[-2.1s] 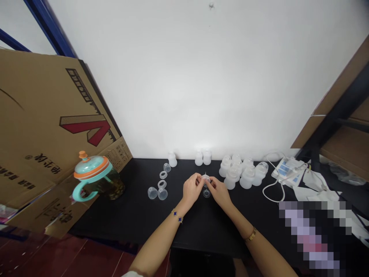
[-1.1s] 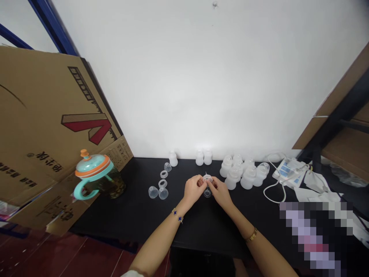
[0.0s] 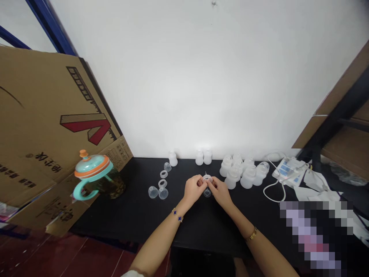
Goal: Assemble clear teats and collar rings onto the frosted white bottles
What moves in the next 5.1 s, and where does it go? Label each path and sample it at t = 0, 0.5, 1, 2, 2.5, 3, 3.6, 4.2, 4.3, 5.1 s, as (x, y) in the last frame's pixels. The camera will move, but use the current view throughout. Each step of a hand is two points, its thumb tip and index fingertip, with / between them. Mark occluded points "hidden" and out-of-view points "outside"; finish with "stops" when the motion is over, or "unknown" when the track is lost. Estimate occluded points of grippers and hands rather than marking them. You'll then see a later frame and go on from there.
left hand: (205, 181)/(202, 187) (206, 181)/(202, 187) (205, 181)/(201, 188) (205, 180)/(199, 188) (205, 177)/(199, 188) (205, 179)/(201, 185) (203, 178)/(204, 180) stops
right hand: (207, 180)/(208, 186) (208, 180)/(209, 186) (208, 180)/(211, 188) (208, 179)/(213, 189) (206, 181)/(210, 189) (205, 181)/(205, 183) (206, 182)/(204, 177) stops

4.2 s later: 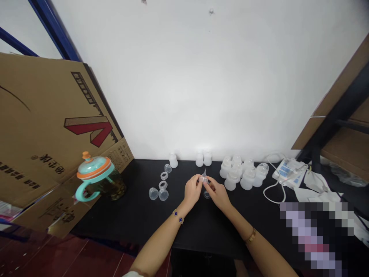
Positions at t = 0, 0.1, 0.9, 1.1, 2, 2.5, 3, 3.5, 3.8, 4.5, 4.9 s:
white collar ring with clear teat: (204, 178) (203, 178) (206, 178) (206, 177) (206, 180) (205, 180) (205, 181) (205, 181) (205, 181) (206, 172) (206, 161)
left hand: (202, 179)/(204, 181) (202, 178)/(204, 181) (203, 178)/(205, 179) (202, 180)/(205, 179) (201, 186)/(207, 177) (203, 185)/(206, 184) (201, 184)/(207, 176) (199, 184)/(206, 173) (200, 185)/(206, 174) (204, 182)/(202, 170) (201, 179)/(195, 165)
right hand: (205, 183)/(204, 179) (205, 183)/(204, 179) (206, 182)/(203, 180) (206, 182)/(204, 180) (205, 184)/(205, 175) (205, 184)/(206, 175) (204, 184)/(204, 176) (204, 185)/(204, 177) (205, 184)/(205, 176) (204, 174)/(206, 168) (203, 163)/(205, 159)

